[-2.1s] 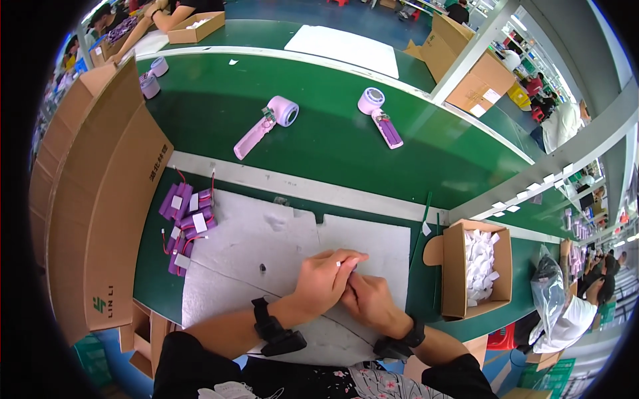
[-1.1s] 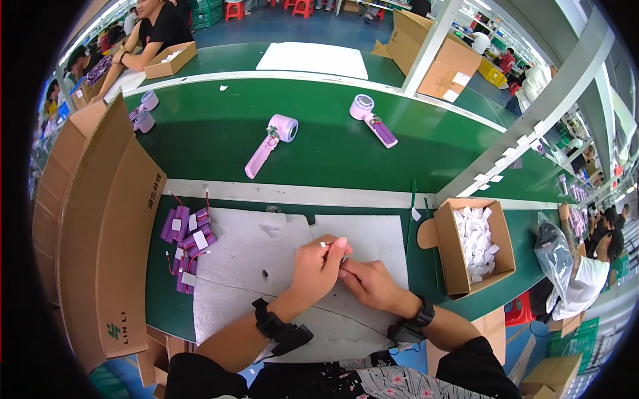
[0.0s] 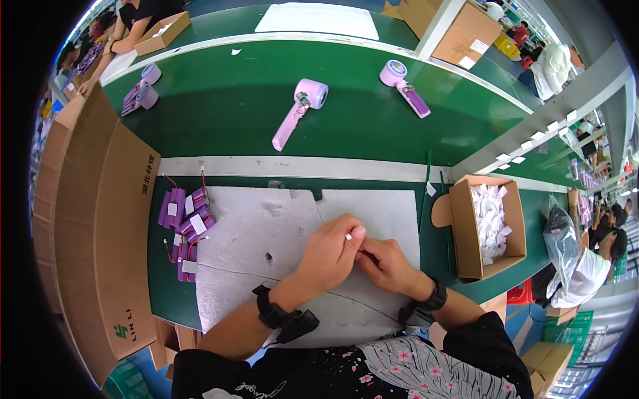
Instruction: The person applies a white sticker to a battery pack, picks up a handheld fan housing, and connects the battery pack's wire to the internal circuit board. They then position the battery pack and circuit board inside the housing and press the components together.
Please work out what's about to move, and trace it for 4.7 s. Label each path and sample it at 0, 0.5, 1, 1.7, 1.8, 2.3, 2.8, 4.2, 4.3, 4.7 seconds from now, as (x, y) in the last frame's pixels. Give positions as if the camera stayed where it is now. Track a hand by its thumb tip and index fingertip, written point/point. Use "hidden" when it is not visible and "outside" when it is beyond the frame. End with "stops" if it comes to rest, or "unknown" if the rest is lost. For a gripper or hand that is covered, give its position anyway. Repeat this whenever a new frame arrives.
purple battery pack: hidden hidden (338, 212) (313, 185) (314, 181) (380, 236) (386, 252) (387, 260) (391, 259) (394, 249)
lilac handheld fan housing: (301, 109) (301, 109) (301, 109) (346, 195) (355, 211) (355, 220) stops
small green circuit board: (303, 99) (303, 99) (303, 99) (289, 216) (295, 240) (311, 238) (325, 237) (313, 222) stops
left hand: (360, 228)/(357, 235) (368, 229)/(364, 236) (304, 178)/(329, 189) (277, 165)/(301, 161) (277, 161)/(301, 156) (376, 243)/(373, 217) (353, 258)/(355, 239) (356, 259)/(358, 251) stops
right hand: (356, 258)/(355, 254) (378, 250)/(379, 250) (476, 201)/(480, 193) (386, 231)/(377, 230) (384, 262)/(374, 266) (370, 247)/(382, 217) (368, 249)/(375, 241) (372, 260)/(370, 248) (369, 258)/(371, 241) (377, 250)/(382, 239)

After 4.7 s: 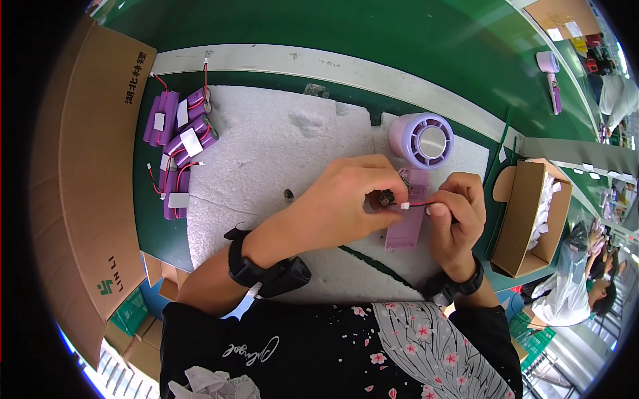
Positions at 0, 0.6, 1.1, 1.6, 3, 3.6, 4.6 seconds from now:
small green circuit board: (383, 199) (384, 187) (390, 189) (391, 188) (406, 184) (413, 190) (414, 188)
left hand: (393, 211)/(398, 201) (400, 201)/(400, 201) (399, 199)/(404, 197) (386, 210)/(406, 184) (384, 197)/(408, 179) (390, 198)/(410, 181) (390, 195)/(408, 184)
right hand: (419, 206)/(428, 194) (411, 209)/(418, 200) (409, 208)/(413, 197) (407, 212)/(410, 202) (409, 211)/(413, 203) (408, 201)/(424, 180) (411, 200)/(421, 173)

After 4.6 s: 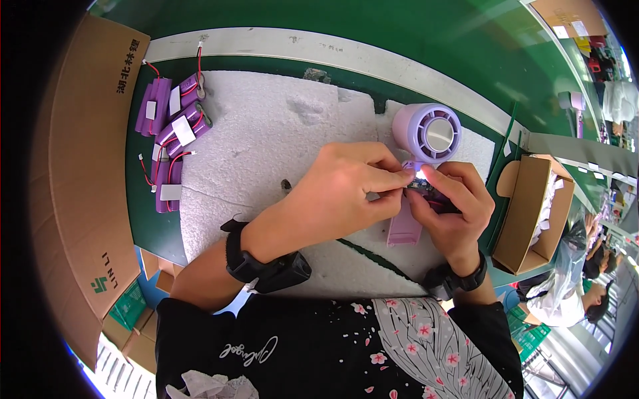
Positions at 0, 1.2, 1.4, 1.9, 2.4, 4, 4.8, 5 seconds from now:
purple battery pack: (443, 202) (446, 210) (445, 209) (446, 201) (436, 216) (426, 250) (395, 221) (397, 217)
lilac handheld fan housing: (421, 165) (421, 165) (421, 165) (421, 165) (414, 152) (409, 150) stops
small green circuit board: (419, 183) (417, 185) (416, 182) (420, 179) (404, 175) (407, 174) stops
left hand: (392, 188)/(412, 177) (392, 193)/(421, 172) (393, 192)/(418, 170) (394, 190)/(423, 181) (387, 183)/(413, 171) (391, 182)/(414, 164) stops
right hand: (414, 194)/(425, 166) (422, 200)/(429, 180) (422, 199)/(428, 179) (417, 202)/(433, 175) (416, 243)/(422, 198) (423, 295)/(429, 207) (396, 250)/(403, 209) (400, 245)/(406, 208)

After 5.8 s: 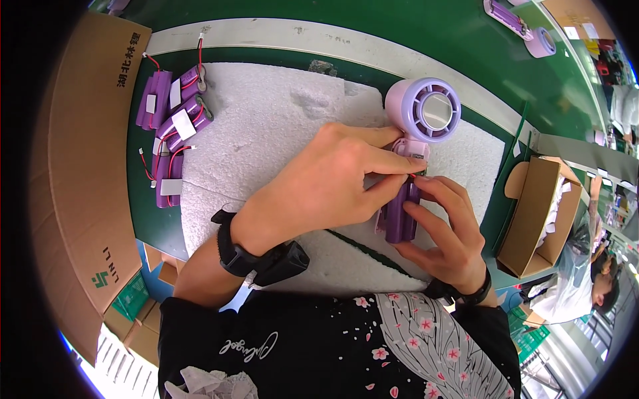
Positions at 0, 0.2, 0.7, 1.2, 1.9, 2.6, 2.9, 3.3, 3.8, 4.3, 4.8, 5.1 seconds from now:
purple battery pack: (401, 211) (402, 210) (402, 208) (400, 205) (401, 219) (402, 217) (489, 10) stops
lilac handheld fan housing: (415, 147) (416, 147) (415, 147) (415, 147) (420, 161) (424, 157) outside stops
purple battery pack: (187, 86) (187, 86) (187, 86) (187, 86) (187, 86) (187, 86) (201, 73) (225, 55) (440, 168) (459, 187) (449, 173) (434, 174)
left hand: (399, 172)/(418, 161) (401, 173)/(417, 163) (389, 173)/(413, 161) (391, 184)/(416, 162) (401, 206)/(421, 171) (412, 190)/(433, 154) (249, 62)/(226, 41) (229, 32)/(240, 32) (440, 120)/(444, 119) (455, 180)/(468, 153) (445, 169)/(456, 147) (442, 142)/(455, 143)
right hand: (405, 237)/(410, 205) (403, 236)/(410, 204) (406, 233)/(407, 203) (398, 237)/(410, 205) (404, 202)/(417, 184) (416, 213)/(422, 176) (416, 187)/(421, 144) (371, 241)/(359, 214) (448, 194)/(480, 167) (463, 192)/(466, 155) (456, 187)/(453, 157) (428, 200)/(446, 165)

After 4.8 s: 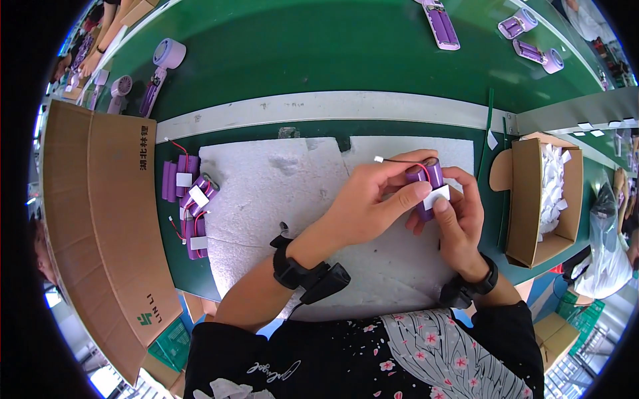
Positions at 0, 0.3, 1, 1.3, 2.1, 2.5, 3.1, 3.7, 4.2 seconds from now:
purple battery pack: (428, 190) (413, 194) (409, 204) (424, 194) (423, 187) (423, 191) (424, 193) (423, 190) (425, 186)
left hand: (422, 187)/(433, 163) (409, 164)/(429, 160) (412, 166)/(427, 175) (418, 176)/(438, 165) (435, 201)/(427, 180) (442, 212)/(428, 181) (444, 221)/(429, 182) (443, 218)/(427, 181) (438, 203)/(434, 173)
right hand: (440, 200)/(435, 173) (419, 218)/(429, 182) (414, 230)/(429, 194) (430, 217)/(444, 187) (422, 209)/(422, 217) (428, 214)/(425, 220) (429, 216)/(426, 220) (431, 214)/(428, 216) (430, 210)/(431, 211)

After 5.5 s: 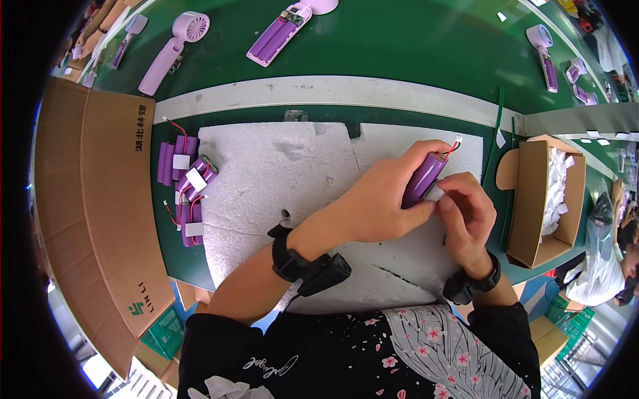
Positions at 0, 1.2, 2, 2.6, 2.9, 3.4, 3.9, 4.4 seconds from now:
left hand: (429, 208)/(441, 149) (423, 209)/(444, 150) (424, 209)/(448, 153) (425, 205)/(447, 152) (427, 208)/(451, 156) stops

